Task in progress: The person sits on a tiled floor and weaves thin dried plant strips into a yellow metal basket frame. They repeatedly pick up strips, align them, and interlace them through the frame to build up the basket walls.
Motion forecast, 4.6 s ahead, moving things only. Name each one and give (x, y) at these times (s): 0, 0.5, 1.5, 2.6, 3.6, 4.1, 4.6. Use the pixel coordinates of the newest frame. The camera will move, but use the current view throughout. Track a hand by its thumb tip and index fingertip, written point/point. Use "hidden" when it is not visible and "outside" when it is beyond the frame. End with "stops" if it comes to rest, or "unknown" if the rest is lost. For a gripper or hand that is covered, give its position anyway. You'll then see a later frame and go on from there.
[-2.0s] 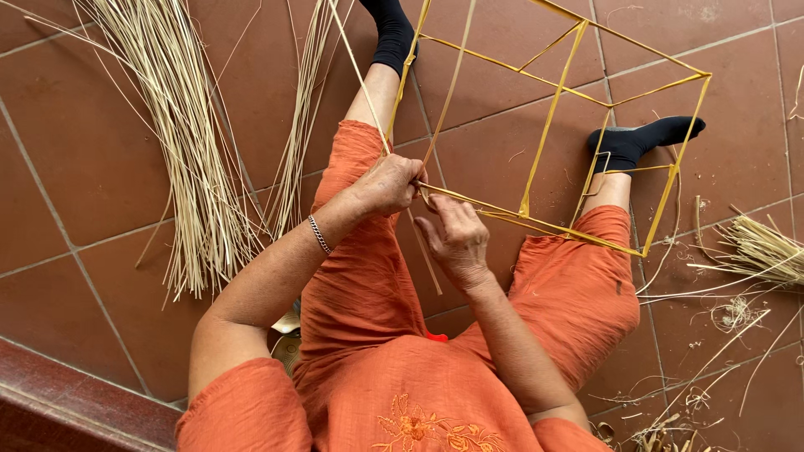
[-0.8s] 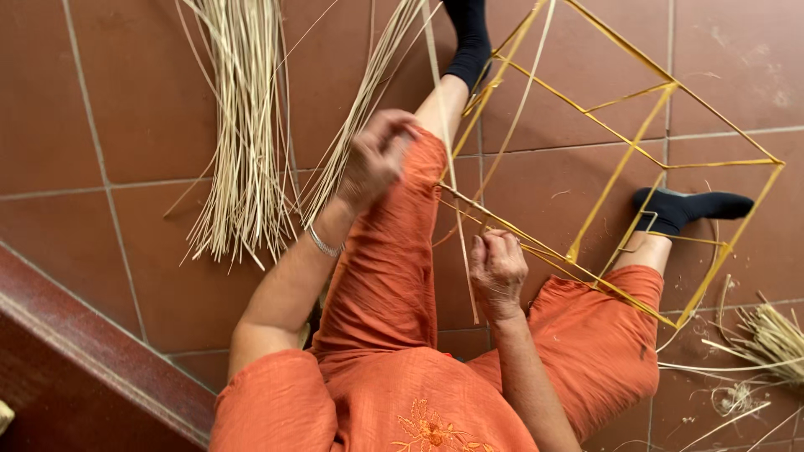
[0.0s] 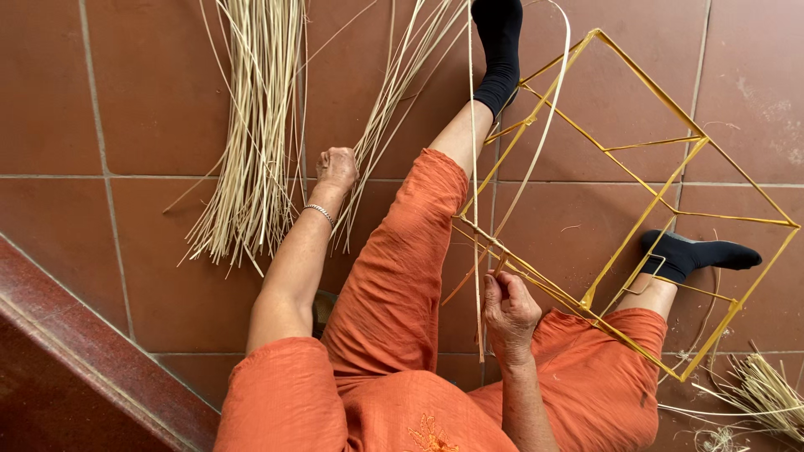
yellow metal basket frame: (622, 201) (609, 211) (645, 221) (641, 239) (630, 230) stops
thin pale plant strip: (553, 107) (533, 116) (541, 125) (523, 158) (516, 143) (512, 139) (520, 139)
thin pale plant strip: hidden (393, 101) (511, 119) (554, 179) (534, 167) (529, 162) (524, 166)
left hand: (343, 162)/(346, 168) (349, 188)/(345, 186) (542, 213)/(547, 213) (520, 232)/(515, 225) (502, 242)/(507, 238) (504, 240)/(503, 236) (506, 241)/(510, 233)
right hand: (488, 276)/(493, 275) (486, 271)/(492, 269) (496, 275)/(500, 272) (552, 270)/(536, 272) (493, 259)/(491, 253) (501, 262)/(505, 255) (488, 259)/(479, 252)

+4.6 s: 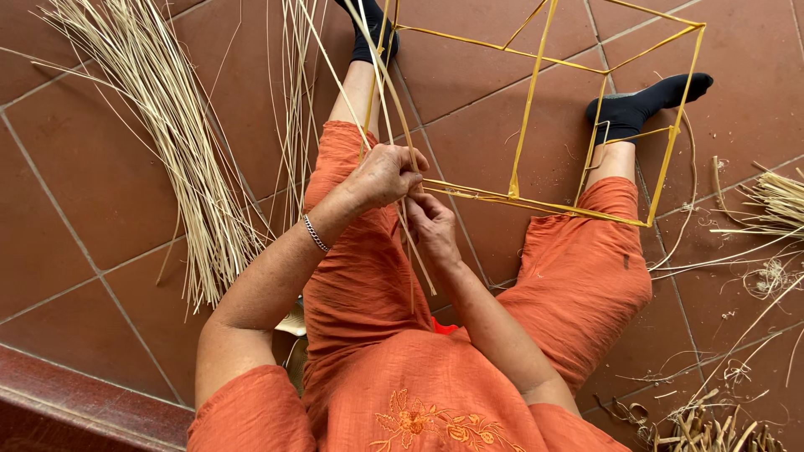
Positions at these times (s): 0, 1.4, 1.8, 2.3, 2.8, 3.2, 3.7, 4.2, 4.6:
yellow metal basket frame: (528, 103) (523, 99) (519, 93) (511, 93) (482, 78) (495, 88) (529, 108) stops
thin pale plant strip: (397, 100) (416, 79) (427, 72) (407, 69) (399, 38) (401, 63) (391, 81) (383, 96) (384, 98)
thin pale plant strip: hidden hidden hidden hidden hidden (227, 85) (154, 79) (450, 72) (423, 79)
left hand: (419, 177)/(422, 167) (418, 180)/(425, 160) (424, 181)/(427, 180) (337, 143)/(340, 130) (283, 159)/(283, 164) (254, 158)/(254, 156) (285, 137)/(278, 135) (439, 173)/(435, 171) (432, 168)/(429, 171)
right hand: (409, 201)/(402, 198) (442, 185)/(450, 187) (450, 165)/(459, 164) (429, 215)/(432, 209) (425, 227)/(429, 213) (431, 225)/(433, 213) (437, 219)/(440, 215) (443, 221)/(444, 219) (463, 196)/(460, 199)

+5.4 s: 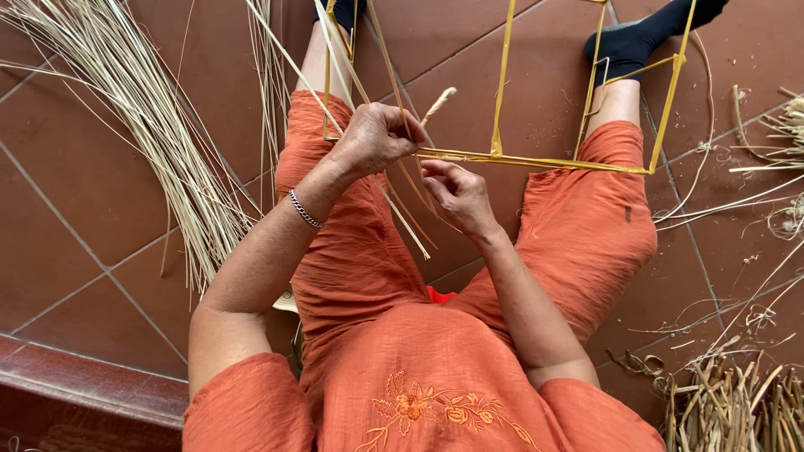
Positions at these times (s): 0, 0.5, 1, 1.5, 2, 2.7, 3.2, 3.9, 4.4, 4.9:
yellow metal basket frame: (502, 63) (505, 58) (510, 53) (506, 46) (518, 46) (508, 51) (510, 57) (500, 46) (488, 31) (492, 44)
thin pale plant strip: hidden hidden hidden hidden hidden hidden hidden (363, 47) (364, 27) (355, 34)
thin pale plant strip: (352, 73) (345, 72) (362, 59) (344, 61) (353, 58) (341, 63) (351, 72) (362, 29) (360, 1) (347, 7)
thin pale plant strip: (391, 69) (404, 57) (379, 63) (397, 49) (445, 39) (400, 38) (499, 49) (412, 10) outside outside
left hand: (417, 145)/(421, 141) (412, 152)/(416, 149) (407, 141)/(417, 128) (414, 162)/(424, 138) (423, 154)/(422, 147) (424, 160)/(424, 136) (432, 161)/(434, 160) (268, 123)/(268, 119) (288, 152)/(294, 154) (273, 170)/(273, 170)
right hand: (426, 180)/(425, 168) (422, 179)/(429, 173) (413, 179)/(408, 177) (437, 178)/(432, 158) (439, 130)/(448, 134) (440, 159)/(447, 163) (453, 172)/(458, 164) (465, 170)/(454, 176) (467, 167)/(463, 170) (464, 162)/(460, 165)

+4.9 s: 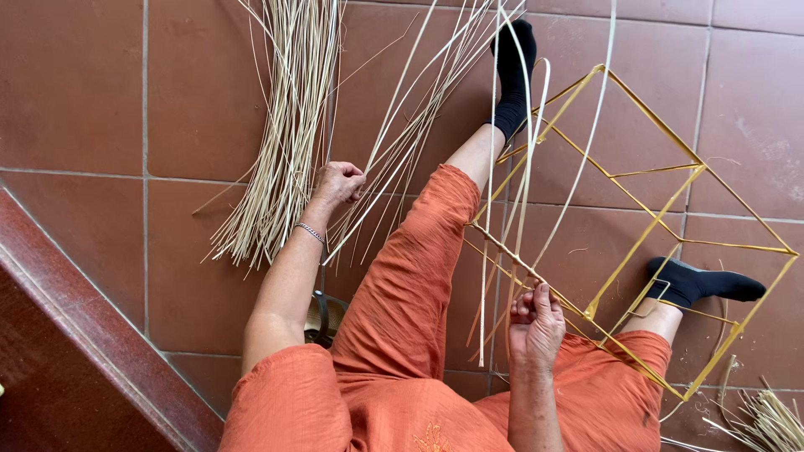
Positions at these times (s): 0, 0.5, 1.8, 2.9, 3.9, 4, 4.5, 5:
yellow metal basket frame: (628, 226) (627, 232) (645, 239) (626, 265) (636, 201) (611, 198) (582, 196) (589, 218)
thin pale plant strip: (538, 126) (532, 118) (529, 163) (531, 203) hidden hidden hidden hidden
thin pale plant strip: (590, 138) (581, 130) (574, 173) (561, 208) hidden hidden hidden hidden
thin pale plant strip: (389, 110) (401, 98) (366, 108) (582, 227) hidden hidden hidden hidden
left hand: (363, 178)/(363, 178) (356, 178)/(360, 181) (434, 158)/(428, 157) (552, 266)/(554, 260) (531, 271)/(528, 264) (514, 263)/(512, 252) (478, 208)/(471, 205) (525, 236)/(516, 230)
right hand: (547, 287)/(542, 287) (542, 282)/(535, 281) (534, 288)/(531, 285) (540, 290)/(537, 285) (511, 248)/(502, 241) (500, 236)/(488, 233) (572, 401)/(574, 389) outside

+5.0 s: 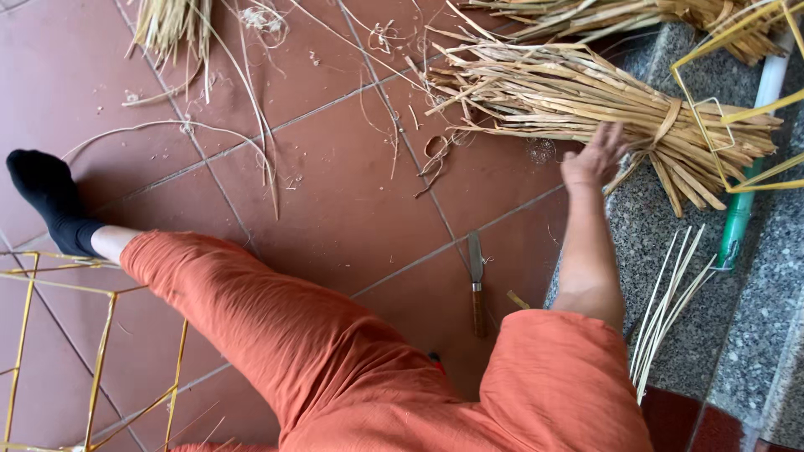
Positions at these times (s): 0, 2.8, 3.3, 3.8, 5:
yellow metal basket frame: (69, 358) hidden hidden hidden (30, 336)
flat tan dried stalk: hidden (401, 231) (399, 255) (399, 255) hidden
right hand: (571, 150)/(607, 119) (360, 219)/(362, 225) (459, 239)/(456, 233) (430, 232)/(422, 228) (177, 399)/(183, 399)

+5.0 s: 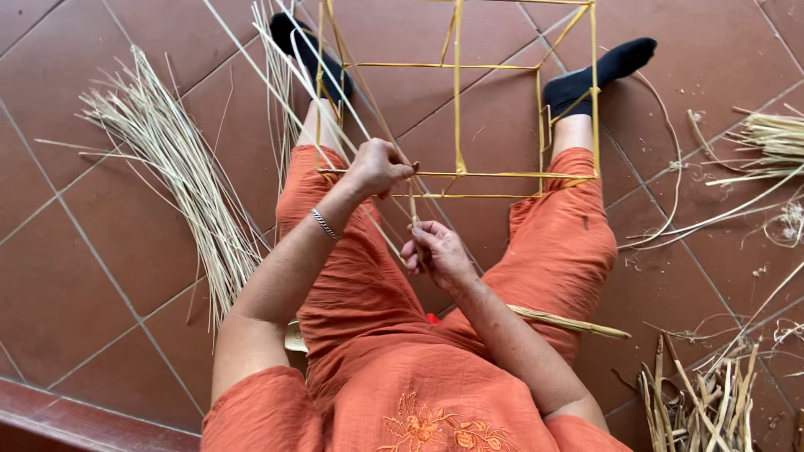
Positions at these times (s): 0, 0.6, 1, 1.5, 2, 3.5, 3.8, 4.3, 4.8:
thin pale plant strip: (371, 100) (369, 105) (372, 107) (393, 76) (430, 83) (450, 54) (458, 51) (394, 83) hidden
wide tan binding strand: (416, 223) (410, 205) (456, 183) (504, 78) (494, 88) (443, 124) (446, 125) (466, 207) (440, 126)
left hand: (412, 168)/(407, 170) (419, 170)/(415, 164) (423, 178)/(427, 176) (428, 185)/(424, 169) (429, 188)/(430, 180) (437, 187)/(437, 184) (432, 187)/(436, 182) (438, 186)/(430, 175) (442, 187)/(443, 177)
right hand: (418, 229)/(412, 229) (411, 218)/(408, 217) (458, 181)/(469, 180) (428, 120)/(431, 121) (445, 204)/(443, 189) (449, 56)/(460, 97) (460, 176)/(463, 191) (515, 174)/(501, 198) (451, 45)/(431, 87)

